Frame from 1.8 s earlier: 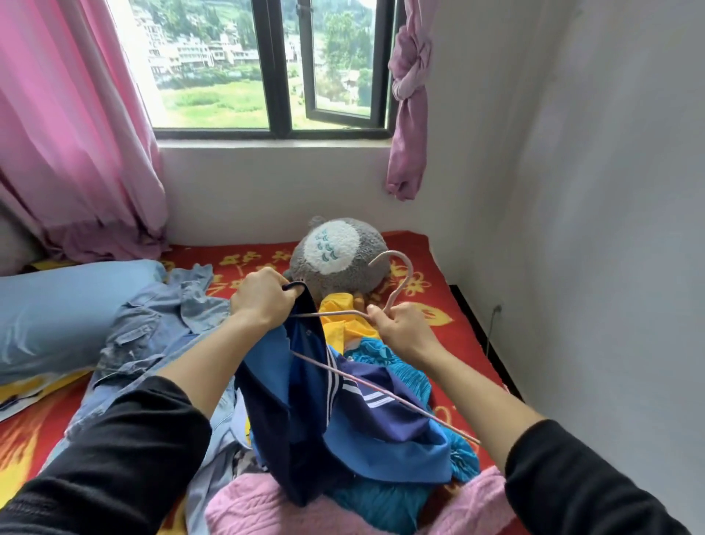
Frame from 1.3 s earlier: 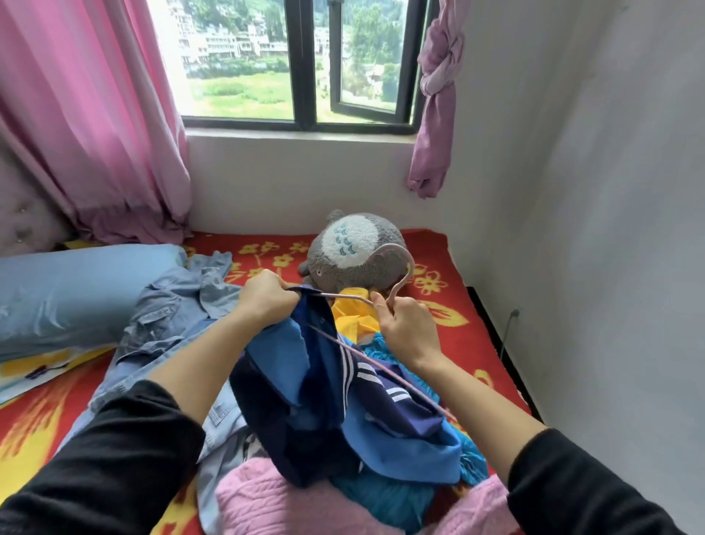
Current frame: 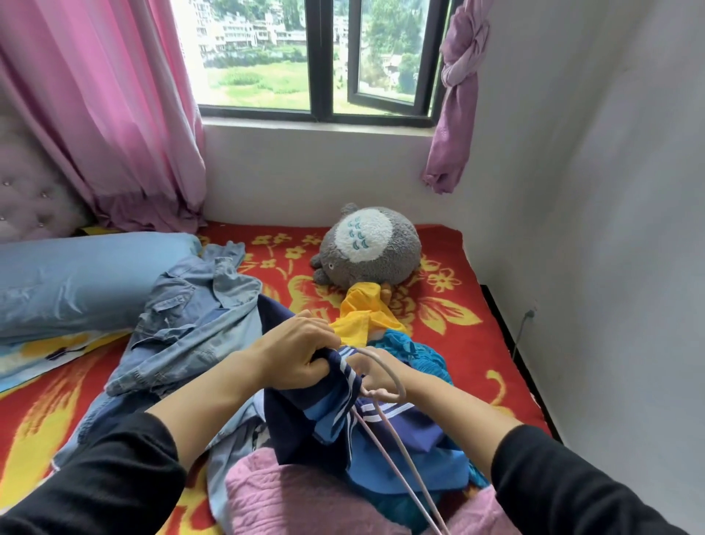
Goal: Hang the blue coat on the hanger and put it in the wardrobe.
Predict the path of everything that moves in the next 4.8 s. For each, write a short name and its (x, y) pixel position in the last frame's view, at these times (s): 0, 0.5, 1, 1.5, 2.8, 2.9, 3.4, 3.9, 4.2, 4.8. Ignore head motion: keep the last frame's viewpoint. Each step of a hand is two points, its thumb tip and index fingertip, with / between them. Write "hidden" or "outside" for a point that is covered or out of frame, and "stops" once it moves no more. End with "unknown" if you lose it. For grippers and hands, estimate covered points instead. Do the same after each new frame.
blue and navy coat: (336, 419) (346, 433) (343, 408) (351, 393) (119, 426) outside hidden hidden hidden hidden
pink hanger: (369, 408) (377, 419) (359, 389) (358, 328) outside hidden hidden hidden hidden hidden
left hand: (318, 357)/(310, 354) (317, 368)/(315, 364) (285, 350)/(276, 350) (299, 309)/(294, 312) outside unknown
right hand: (355, 386)/(361, 380) (340, 370)/(340, 382) (443, 355)/(427, 348) (464, 315)/(466, 326) outside/(52, 113) outside unknown

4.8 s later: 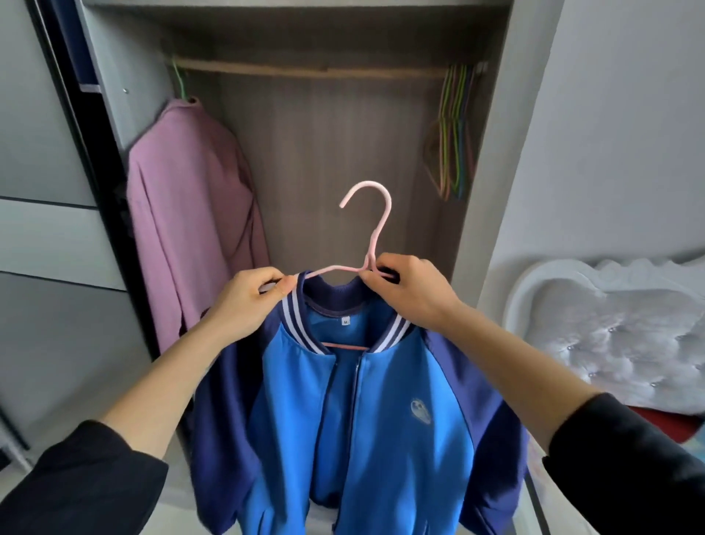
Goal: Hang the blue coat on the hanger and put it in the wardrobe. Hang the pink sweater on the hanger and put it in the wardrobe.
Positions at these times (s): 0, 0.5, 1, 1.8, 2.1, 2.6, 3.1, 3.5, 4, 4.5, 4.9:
blue and navy coat: (358, 408) (321, 368) (300, 338) (283, 263) (271, 212) (245, 171) (209, 171) (208, 176) (208, 176) hidden hidden
pink hanger: (361, 289) (313, 259) (321, 241) (277, 181) (268, 138) (236, 95) (206, 86) hidden hidden hidden hidden
left hand: (294, 279)/(290, 299) (223, 299)/(217, 311) (224, 244)/(232, 245) (254, 183)/(260, 180) (234, 126)/(237, 116) (203, 81)/(196, 54) (192, 67)/(199, 55) (219, 73)/(211, 46) (336, 87)/(340, 60) (347, 96)/(346, 68) (349, 98)/(347, 69)
right hand: (362, 271)/(380, 286) (319, 246)/(315, 248) (330, 228)/(320, 225) (282, 170)/(284, 179) (270, 127)/(273, 135) (236, 95)/(238, 93) (210, 106)/(202, 109) (240, 99)/(243, 101) (378, 118)/(386, 114) (431, 120)/(435, 113) (398, 90)/(399, 106)

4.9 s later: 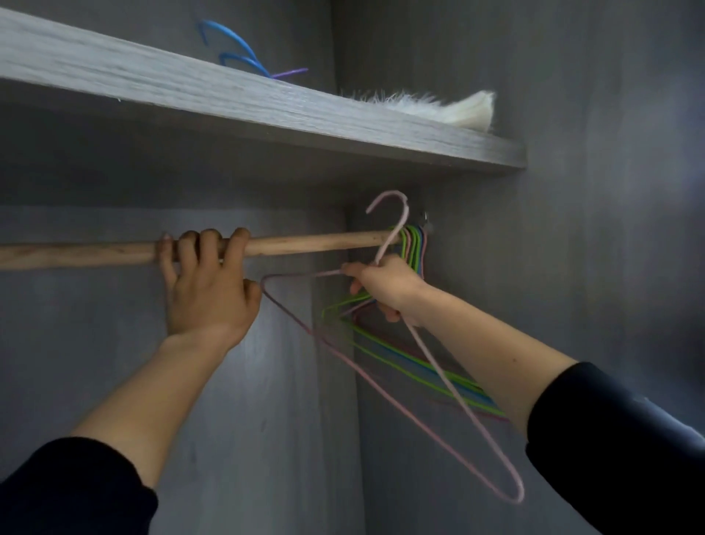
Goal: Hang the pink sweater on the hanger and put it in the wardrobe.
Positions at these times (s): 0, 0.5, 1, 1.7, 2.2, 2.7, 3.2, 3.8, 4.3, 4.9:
pink hanger: (380, 325) outside hidden hidden hidden hidden hidden hidden hidden hidden
left hand: (244, 286)/(236, 239) (410, 447)/(399, 383) outside unknown
right hand: (347, 265)/(356, 288) (529, 483)/outside unknown

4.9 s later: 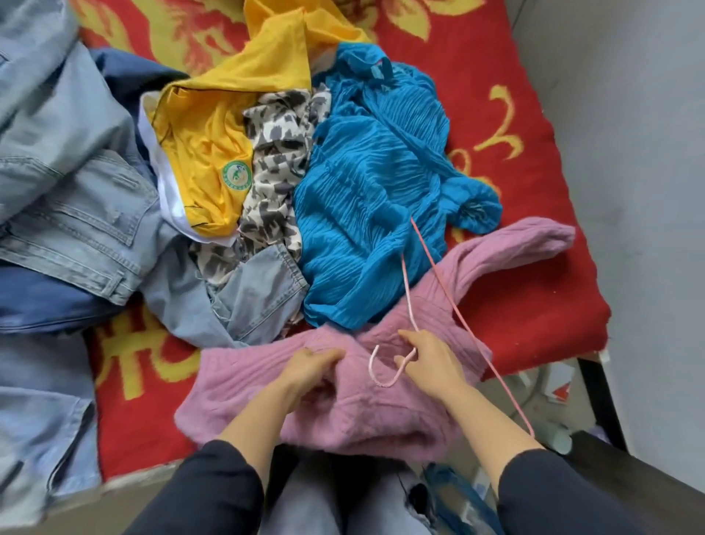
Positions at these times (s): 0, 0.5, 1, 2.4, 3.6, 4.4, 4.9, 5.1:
pink hanger: (446, 325) (457, 271) (471, 328) hidden hidden outside hidden hidden
pink knit sweater: (363, 392) (377, 358) (375, 382) (347, 344) (310, 417) (319, 403) (355, 417) (304, 490)
left hand: (346, 350)/(335, 366) (349, 307)/(406, 265) (332, 363)/(307, 346) unknown
right hand: (396, 355)/(399, 330) (428, 270)/(410, 228) (448, 327)/(452, 317) unknown

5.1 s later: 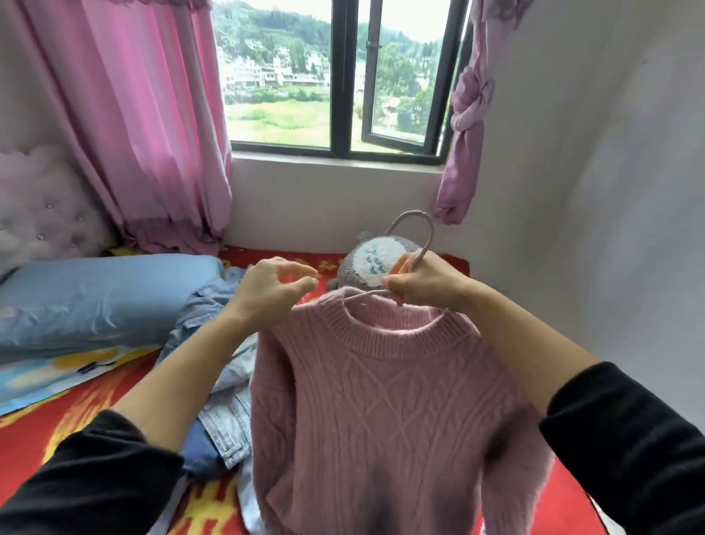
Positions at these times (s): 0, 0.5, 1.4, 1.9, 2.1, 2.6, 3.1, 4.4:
pink hanger: (394, 300) (366, 219) hidden hidden hidden hidden hidden hidden
pink knit sweater: (386, 419) (350, 363) outside hidden hidden hidden hidden hidden
left hand: (317, 279)/(319, 277) (207, 259)/(217, 245) unknown
right hand: (384, 282)/(395, 301) (332, 204)/(364, 231) unknown

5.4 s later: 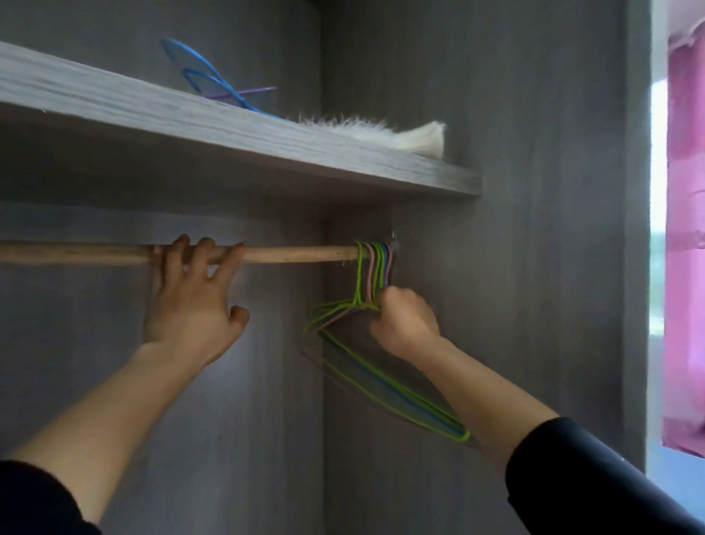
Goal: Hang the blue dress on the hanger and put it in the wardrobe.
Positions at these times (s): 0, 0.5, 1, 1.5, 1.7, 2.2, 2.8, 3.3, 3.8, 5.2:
green hanger: (372, 342) (366, 367) outside hidden hidden hidden hidden hidden hidden hidden
left hand: (236, 316)/(236, 248) (237, 320)/(235, 248) (379, 479)/(388, 437) outside unknown
right hand: (375, 315)/(383, 306) (349, 308)/(352, 322) (447, 508)/outside unknown

